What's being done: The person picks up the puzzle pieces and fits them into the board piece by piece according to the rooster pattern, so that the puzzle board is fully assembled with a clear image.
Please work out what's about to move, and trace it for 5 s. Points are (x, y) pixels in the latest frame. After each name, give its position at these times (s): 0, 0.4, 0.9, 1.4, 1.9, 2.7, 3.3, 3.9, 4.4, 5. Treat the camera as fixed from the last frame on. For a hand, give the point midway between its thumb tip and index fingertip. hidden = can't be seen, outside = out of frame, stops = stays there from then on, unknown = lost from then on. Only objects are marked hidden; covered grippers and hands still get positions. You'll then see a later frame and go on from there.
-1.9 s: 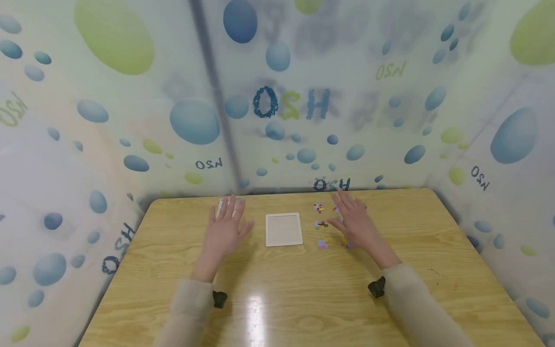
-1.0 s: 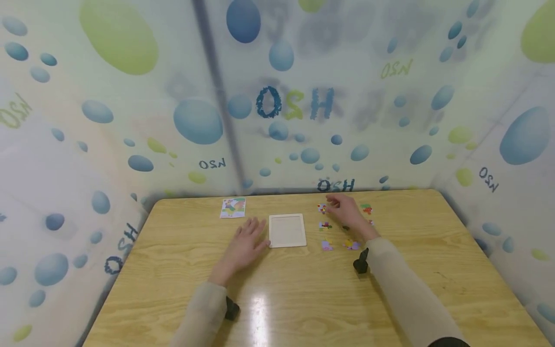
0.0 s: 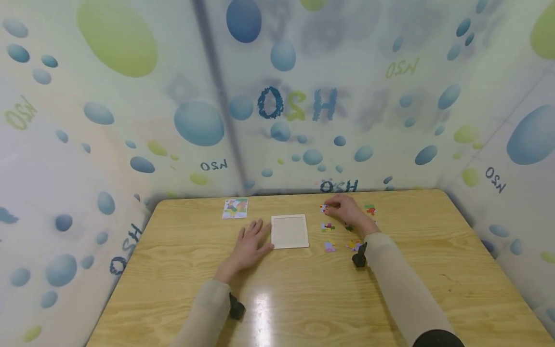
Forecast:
puzzle piece with rooster head: (325, 207) (325, 207) (314, 210) (288, 216) (279, 221) stops
right hand: (321, 208) (320, 208) (310, 209) (285, 213) (276, 218) (274, 221) (274, 221) (277, 215) (313, 202) (346, 205)

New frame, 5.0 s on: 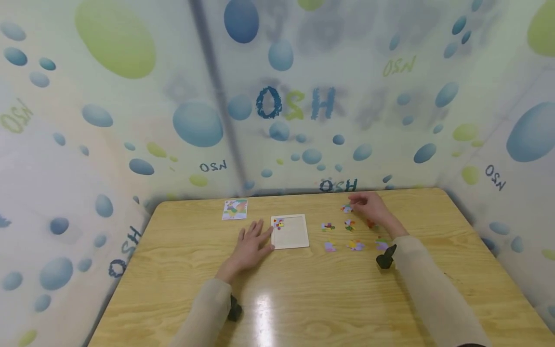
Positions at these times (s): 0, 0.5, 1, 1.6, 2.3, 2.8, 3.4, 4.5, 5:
blue and green edge puzzle piece: (348, 208) (347, 208) (347, 209) (346, 207) (314, 209) (292, 219) stops
right hand: (346, 203) (343, 206) (342, 208) (341, 207) (311, 208) (290, 216) (284, 219) (282, 221) (294, 213)

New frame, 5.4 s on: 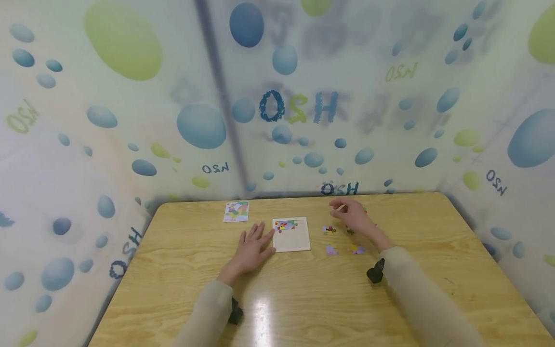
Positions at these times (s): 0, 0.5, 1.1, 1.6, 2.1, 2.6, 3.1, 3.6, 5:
green and red corner puzzle piece: (362, 212) (362, 212) (363, 210) (364, 211) (358, 211) (332, 212) (311, 219) (300, 225) (300, 225)
right hand: (327, 209) (362, 207) (358, 210) (359, 211) (353, 209) (330, 210) (308, 217) (299, 222) (297, 223)

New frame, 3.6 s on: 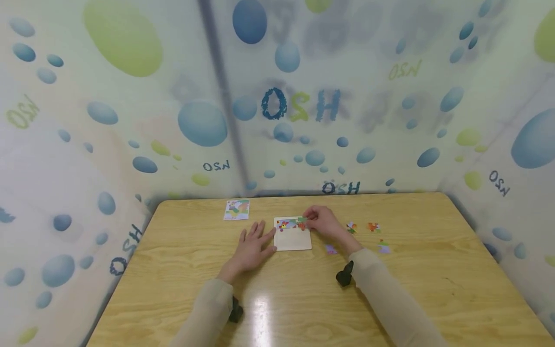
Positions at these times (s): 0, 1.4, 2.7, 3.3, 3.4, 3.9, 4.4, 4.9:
puzzle piece with dark red rooster breast: (330, 229) (330, 229) (330, 229) (330, 229) (330, 229) (329, 230) (305, 228) (285, 232)
right hand: (300, 221) (297, 222) (327, 215) (327, 228) (327, 229) (327, 230) (304, 228) (283, 231)

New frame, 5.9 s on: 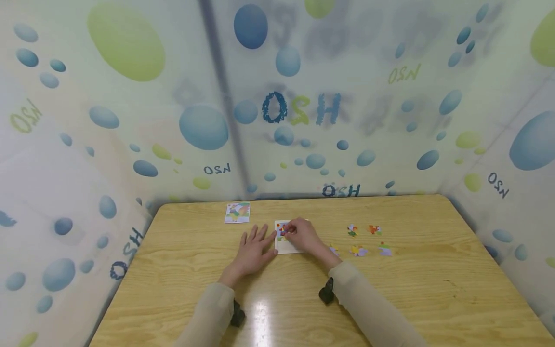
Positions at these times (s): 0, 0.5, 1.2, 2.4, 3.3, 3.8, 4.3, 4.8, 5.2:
puzzle piece with green rooster wing: (352, 229) (352, 229) (352, 229) (353, 229) (354, 228) (353, 227) (338, 227) (312, 229) (297, 230)
right hand: (280, 234) (279, 234) (290, 229) (348, 227) (349, 228) (349, 227) (334, 226) (306, 227) (293, 227)

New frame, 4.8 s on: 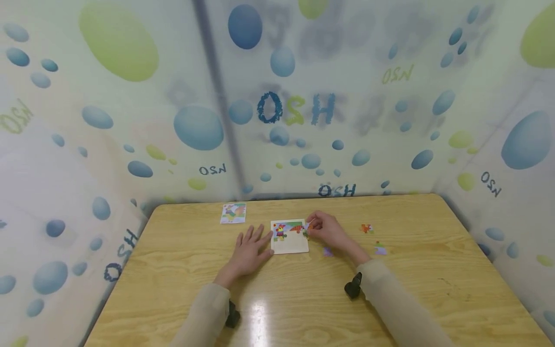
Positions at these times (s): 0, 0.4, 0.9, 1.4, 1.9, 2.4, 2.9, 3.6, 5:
puzzle piece with green rooster wing: (308, 228) (293, 230) (287, 233) stops
right hand: (302, 227) (289, 227) (284, 230) (284, 231) (284, 232) (284, 234) (286, 228) (340, 217) (362, 228)

